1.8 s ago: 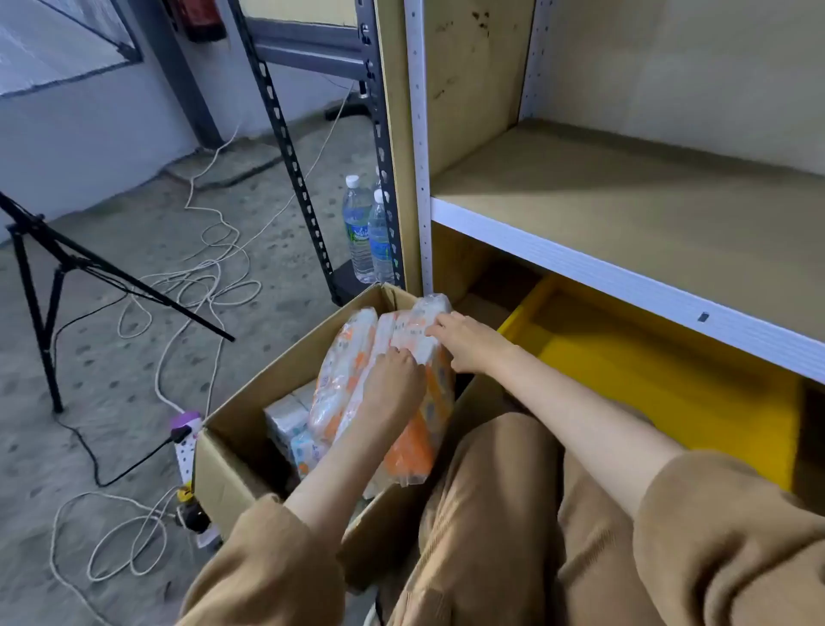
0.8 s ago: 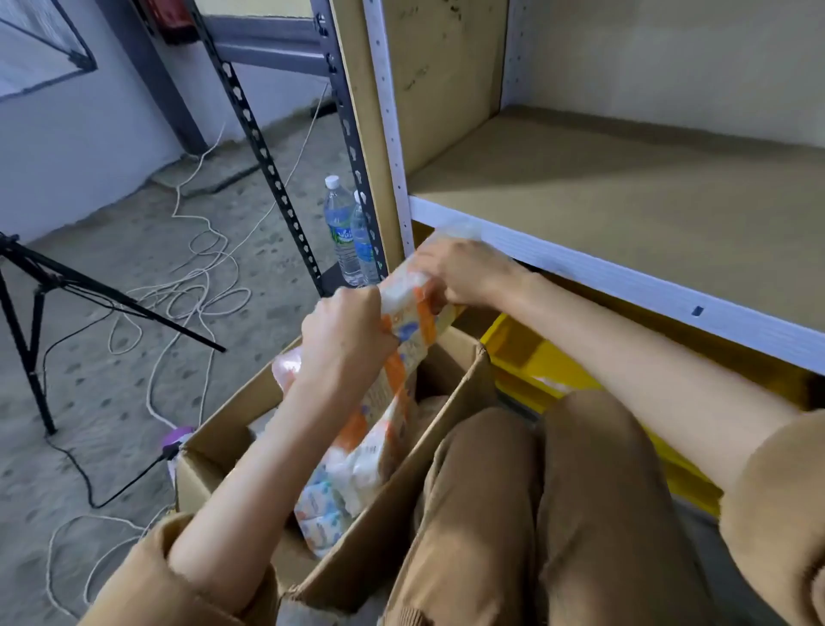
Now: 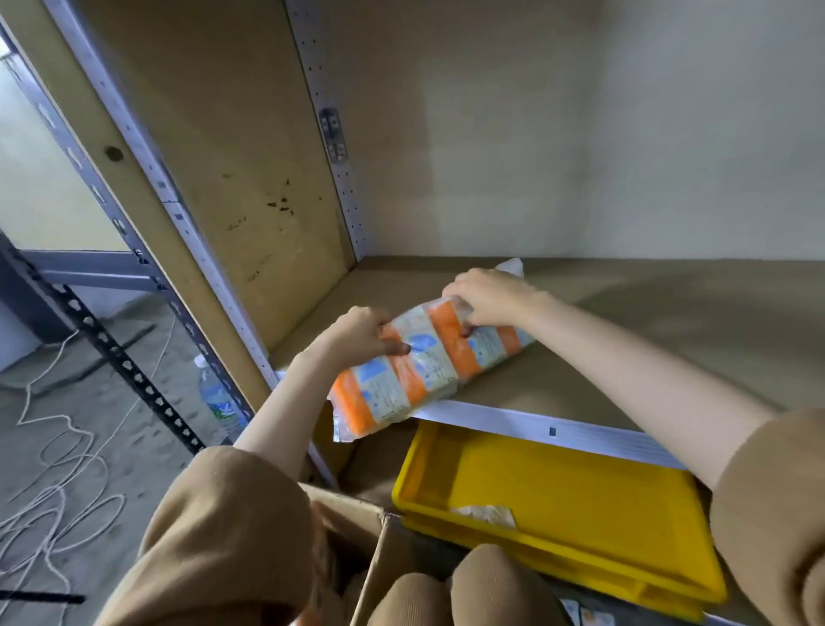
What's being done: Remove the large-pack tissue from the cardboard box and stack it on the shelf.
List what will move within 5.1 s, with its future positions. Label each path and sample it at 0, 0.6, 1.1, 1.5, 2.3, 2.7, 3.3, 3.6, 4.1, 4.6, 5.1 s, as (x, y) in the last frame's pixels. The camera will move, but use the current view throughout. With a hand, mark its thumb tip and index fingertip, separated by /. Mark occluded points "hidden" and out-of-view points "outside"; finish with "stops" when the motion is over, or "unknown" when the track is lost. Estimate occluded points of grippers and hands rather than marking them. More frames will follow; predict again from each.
large orange-and-white tissue pack: (428, 351) (422, 333) (358, 293) (349, 274) (356, 278) stops
large orange-and-white tissue pack: (316, 568) (316, 568) (316, 568) (316, 568) (316, 568) (316, 568) outside (242, 612) (183, 586) (390, 352) (424, 340)
left hand: (410, 349)/(393, 337) (392, 354)/(380, 325) (361, 308)/(348, 307) (359, 288)/(336, 277) (348, 385)/(348, 367) (302, 578)/(301, 551) outside/(247, 617) outside (246, 575)/(197, 541) (406, 364)/(374, 317) (407, 322)/(377, 312)
right hand: (464, 332)/(453, 303) (473, 376)/(481, 358) (428, 345)/(444, 327) (428, 336)/(438, 314) (386, 395)/(386, 379) (350, 540)/(341, 509) (294, 592)/(248, 576) (298, 589)/(257, 581) (272, 515)/(250, 471) (431, 311)/(427, 286) (472, 308)/(463, 281)

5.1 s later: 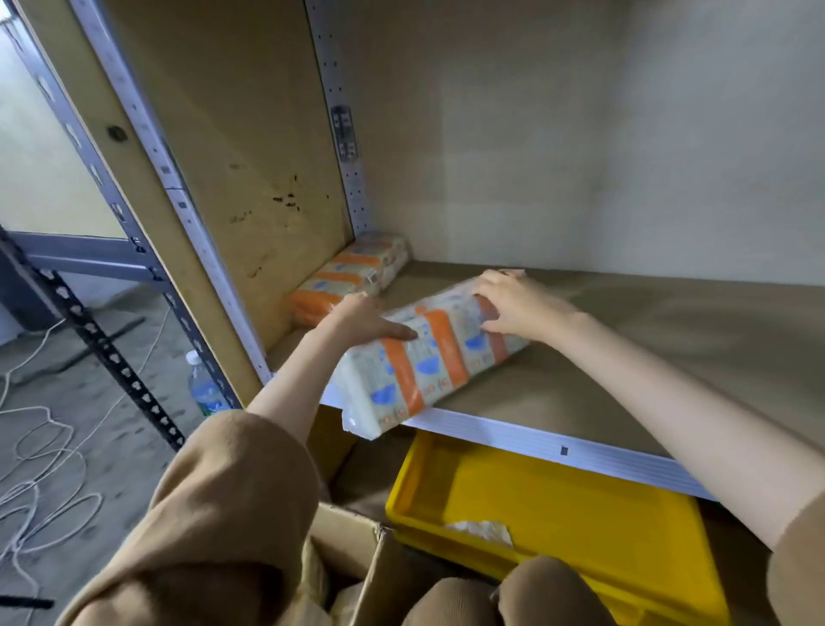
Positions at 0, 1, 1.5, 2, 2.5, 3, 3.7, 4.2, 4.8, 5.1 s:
large orange-and-white tissue pack: (432, 351) (393, 288) (340, 251) (348, 247) (345, 256) stops
large orange-and-white tissue pack: (228, 594) (228, 594) (228, 594) (228, 594) (228, 594) outside outside (256, 388) (462, 360) (427, 341)
left hand: (414, 331)/(381, 318) (370, 287)/(344, 265) (344, 271)/(321, 254) (362, 271)/(332, 251) (291, 443)/(286, 437) outside outside (246, 439)/(198, 366) (468, 365)/(454, 314) (413, 318)/(385, 330)
right hand: (483, 320)/(473, 291) (423, 365)/(451, 335) (412, 361)/(434, 328) (418, 359)/(436, 335) (348, 479)/(337, 461) (244, 622)/(210, 599) (224, 620)/(190, 603) (282, 403)/(234, 348) (496, 357)/(469, 307) (503, 337)/(493, 304)

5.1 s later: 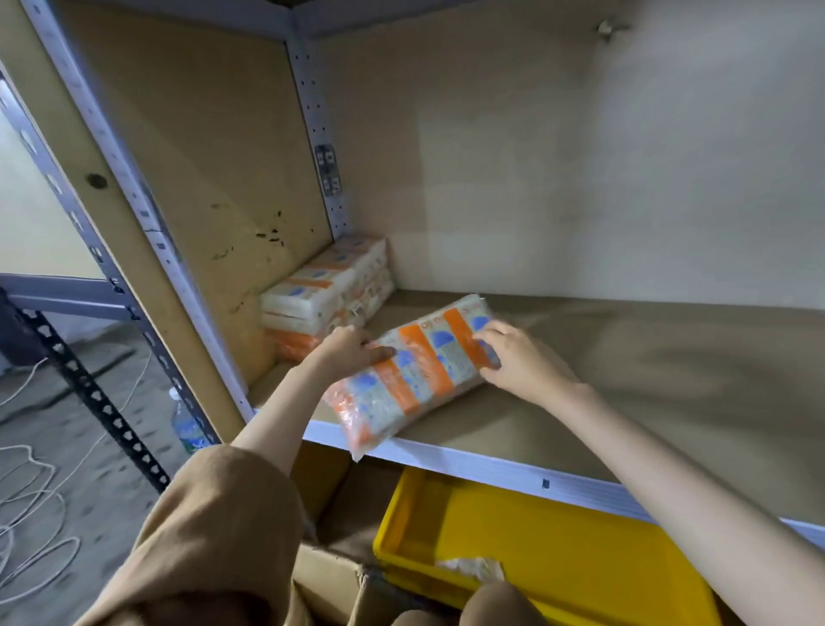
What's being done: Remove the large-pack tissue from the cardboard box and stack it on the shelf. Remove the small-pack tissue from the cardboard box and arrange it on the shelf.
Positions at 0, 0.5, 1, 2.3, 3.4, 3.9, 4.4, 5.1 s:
large orange-and-white tissue pack: (410, 372) (411, 362) (339, 229) (322, 251) stops
left hand: (393, 350)/(365, 363) (402, 418)/(372, 359) (315, 254)/(284, 232) (290, 318)/(286, 304) outside outside outside outside
right hand: (481, 368)/(471, 334) (443, 409)/(472, 380) (400, 371)/(429, 341) (394, 388)/(403, 393) outside outside/(254, 622) (260, 621)/(256, 596) outside/(252, 563)

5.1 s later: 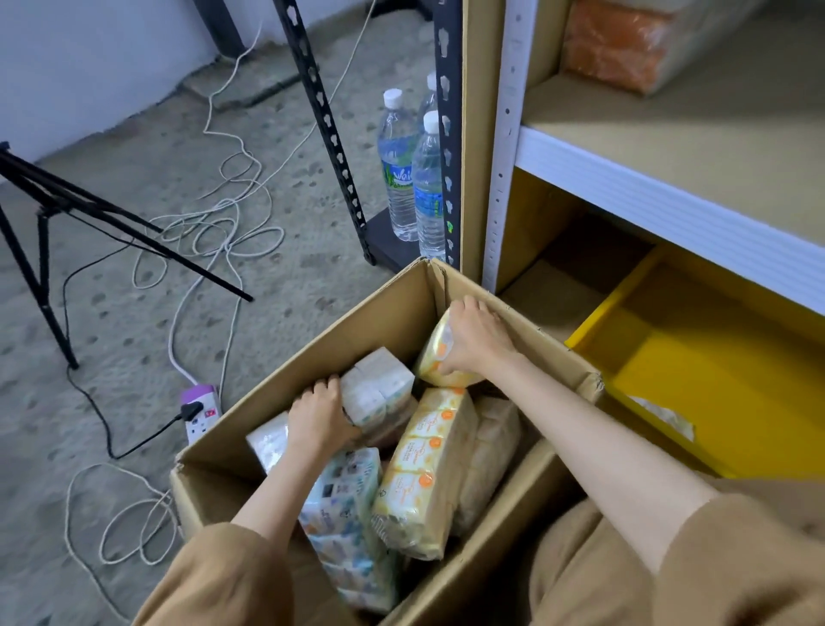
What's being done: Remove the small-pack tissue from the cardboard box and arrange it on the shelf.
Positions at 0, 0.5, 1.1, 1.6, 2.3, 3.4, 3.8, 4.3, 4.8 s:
small blue tissue multipack: (333, 410) (289, 425) (287, 423) (289, 422) (294, 396) outside outside outside outside
small yellow tissue multipack: (449, 351) (452, 412) (415, 397) (414, 397) (490, 371) outside outside outside outside
left hand: (359, 427)/(331, 379) (319, 448)/(288, 407) (320, 445)/(290, 405) (325, 442)/(292, 389) (346, 421)/(298, 363) outside outside outside outside
right hand: (438, 368)/(453, 313) (480, 454)/(499, 373) (402, 403)/(433, 415) (407, 377)/(447, 397) (460, 359)/(527, 343) outside outside outside outside

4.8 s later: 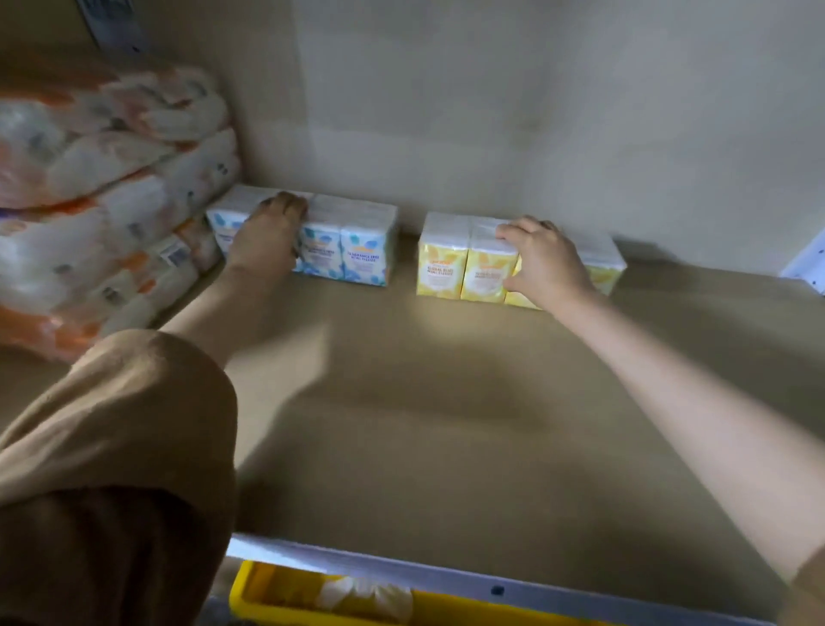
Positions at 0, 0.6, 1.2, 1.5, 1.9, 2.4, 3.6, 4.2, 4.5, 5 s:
small blue tissue multipack: (304, 235) (313, 215) stops
small yellow tissue multipack: (518, 262) (479, 230) (478, 252) stops
left hand: (286, 250)/(296, 203) (297, 223)/(306, 185) (268, 308)/(273, 279) (130, 523)/(148, 472) outside outside outside outside outside outside
right hand: (513, 277)/(498, 228) (473, 242)/(464, 200) (383, 295)/(379, 269) (220, 498)/(206, 447) outside outside outside outside outside outside

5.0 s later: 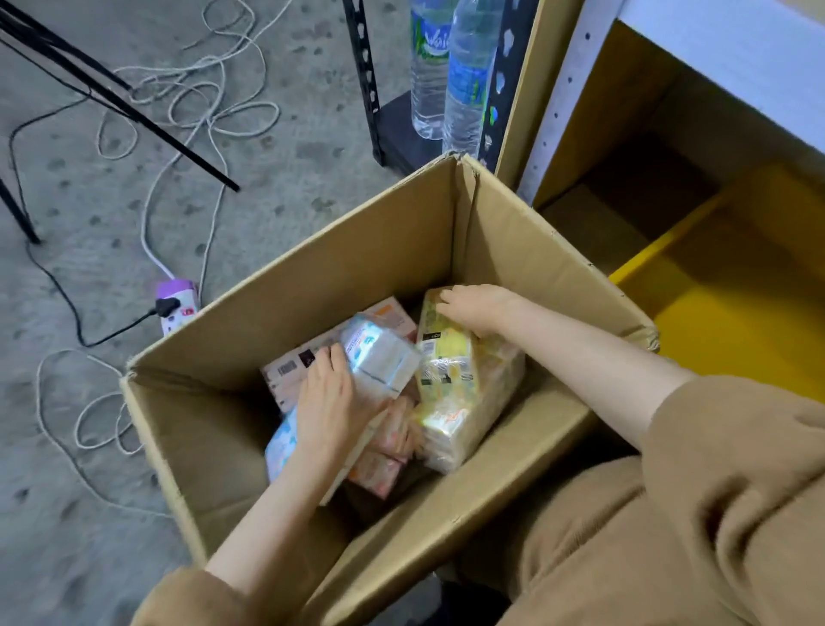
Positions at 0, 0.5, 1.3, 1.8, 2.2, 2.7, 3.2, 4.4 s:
small blue tissue multipack: (342, 403) (344, 402) (324, 403) (288, 430) hidden hidden hidden hidden
small yellow tissue multipack: (447, 346) (446, 349) (453, 323) (487, 252) outside hidden outside outside
left hand: (396, 427)/(340, 378) (395, 441)/(343, 375) (355, 386)/(318, 364) (339, 394)/(334, 343) (540, 214)/(538, 144) unknown
right hand: (466, 309)/(437, 300) (459, 342)/(404, 334) (461, 338)/(457, 278) (500, 259)/(485, 210) outside unknown

